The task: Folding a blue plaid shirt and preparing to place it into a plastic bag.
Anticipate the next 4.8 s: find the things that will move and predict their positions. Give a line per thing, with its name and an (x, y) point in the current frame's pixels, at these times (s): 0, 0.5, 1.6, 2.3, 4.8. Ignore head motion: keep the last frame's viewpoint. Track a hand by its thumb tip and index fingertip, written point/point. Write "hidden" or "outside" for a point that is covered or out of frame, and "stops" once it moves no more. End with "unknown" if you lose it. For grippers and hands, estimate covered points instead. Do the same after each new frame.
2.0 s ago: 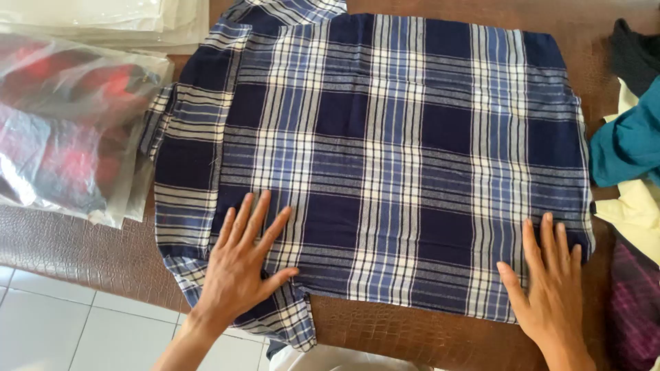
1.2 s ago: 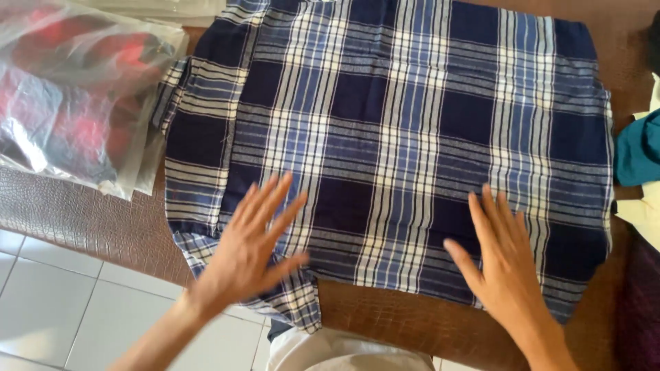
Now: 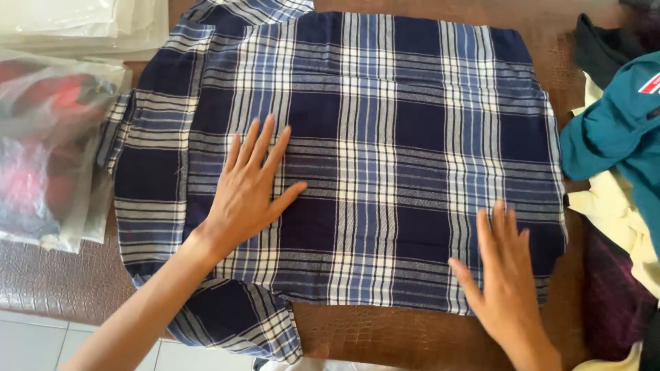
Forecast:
blue plaid shirt: (338, 165) (338, 165) (338, 165) (334, 173) (341, 127)
left hand: (303, 183)/(284, 127) (292, 164)/(276, 107) (222, 85)/(220, 58) (178, 351)/(188, 294) (110, 205)/(109, 211)
right hand: (457, 262)/(489, 212) (483, 260)/(510, 203) (431, 119)/(434, 75) (500, 325)/(496, 293) unknown

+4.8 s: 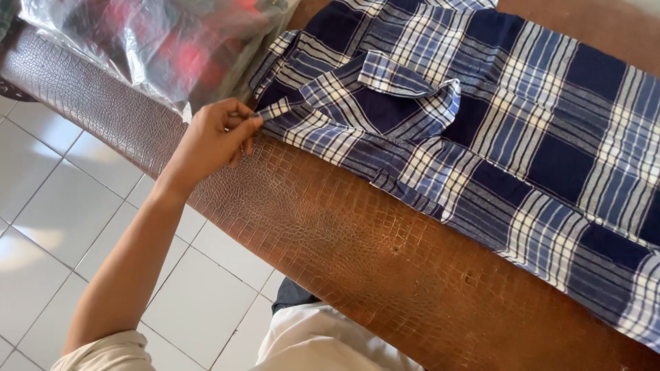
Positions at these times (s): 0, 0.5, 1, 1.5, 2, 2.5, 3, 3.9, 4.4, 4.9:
left hand: (259, 122)/(252, 126) (259, 112)/(253, 121) (333, 179)/(345, 160) (324, 181)/(361, 147) (362, 197)/(394, 161) (460, 218)/(495, 174) (448, 217)/(483, 172) (382, 168)/(393, 109) (371, 144)/(377, 100) (399, 46)/(401, 34)

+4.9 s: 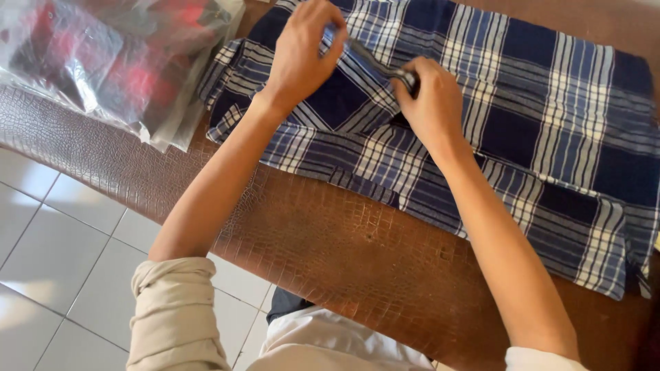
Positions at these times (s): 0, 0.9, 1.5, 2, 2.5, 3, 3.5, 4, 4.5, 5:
left hand: (339, 41)/(339, 29) (311, 61)/(312, 53) (287, 107)/(288, 98) (347, 84)/(357, 48) (339, 106)/(337, 60) (357, 127)/(362, 84) (367, 147)/(367, 98) (391, 153)/(397, 100) (413, 195)/(416, 126) (413, 193)/(417, 122)
right hand: (387, 87)/(402, 70) (394, 99)/(395, 84) (405, 119)/(394, 111) (376, 92)/(364, 56) (356, 114)/(363, 73) (361, 139)/(367, 94) (433, 180)/(452, 128) (533, 201)/(574, 158) (468, 230)/(490, 177) (608, 238)/(646, 197)

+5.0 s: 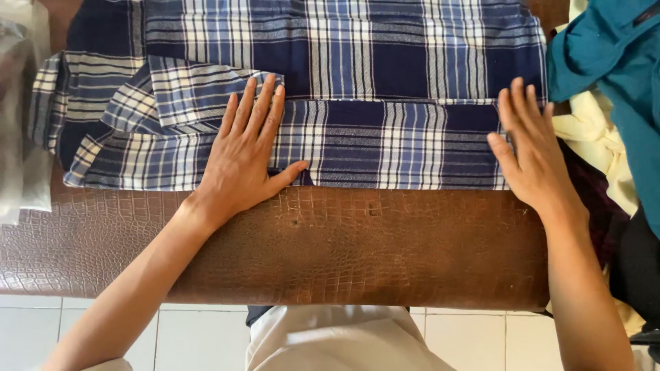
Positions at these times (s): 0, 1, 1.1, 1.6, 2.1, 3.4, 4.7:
left hand: (307, 162)/(279, 86) (280, 155)/(252, 82) (245, 144)/(216, 68) (157, 141)/(116, 83) (145, 111)/(117, 58) outside outside
right hand: (488, 137)/(507, 88) (465, 137)/(497, 87) (445, 136)/(484, 79) (356, 166)/(363, 105) (461, 131)/(486, 88) outside outside

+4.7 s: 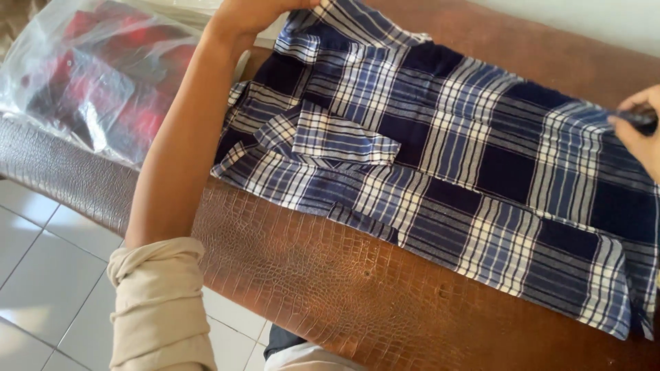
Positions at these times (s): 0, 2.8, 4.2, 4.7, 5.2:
blue plaid shirt: (438, 157) (405, 171) (401, 160) (401, 160) (428, 160)
left hand: outside (275, 43)/(253, 38) (281, 46)/(280, 37) (380, 157)/(388, 111) (383, 133)/(389, 114)
right hand: (614, 122)/(626, 122) (536, 126)/(535, 103) (466, 127)/(472, 97) (592, 209)/(585, 183) outside/(650, 212)

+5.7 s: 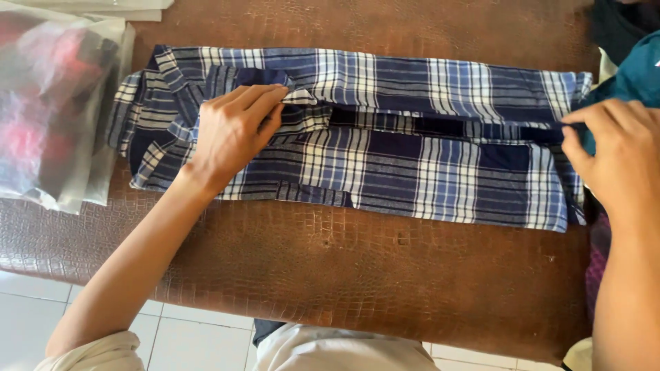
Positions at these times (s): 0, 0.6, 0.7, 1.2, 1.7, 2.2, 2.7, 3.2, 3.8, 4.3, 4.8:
blue plaid shirt: (356, 129) (368, 134) (370, 134) (352, 131) stops
left hand: (279, 105)/(282, 90) (273, 124)/(273, 104) (267, 117)/(268, 101) (304, 71)/(306, 51) (342, 99)/(333, 45) (341, 103)/(327, 48) (259, 78)/(230, 36) (265, 85)/(227, 37) (325, 109)/(305, 60) (289, 83)/(283, 44) (217, 92)/(184, 47)
right hand: (563, 129)/(571, 129) (571, 143)/(572, 137) (574, 143)/(576, 138) (500, 110)/(504, 92) (425, 82)/(443, 40) (486, 79)/(519, 45) (348, 97)/(360, 51) (498, 100)/(531, 68) (345, 102)/(357, 58) (497, 111)/(527, 80) (389, 107)/(410, 63)

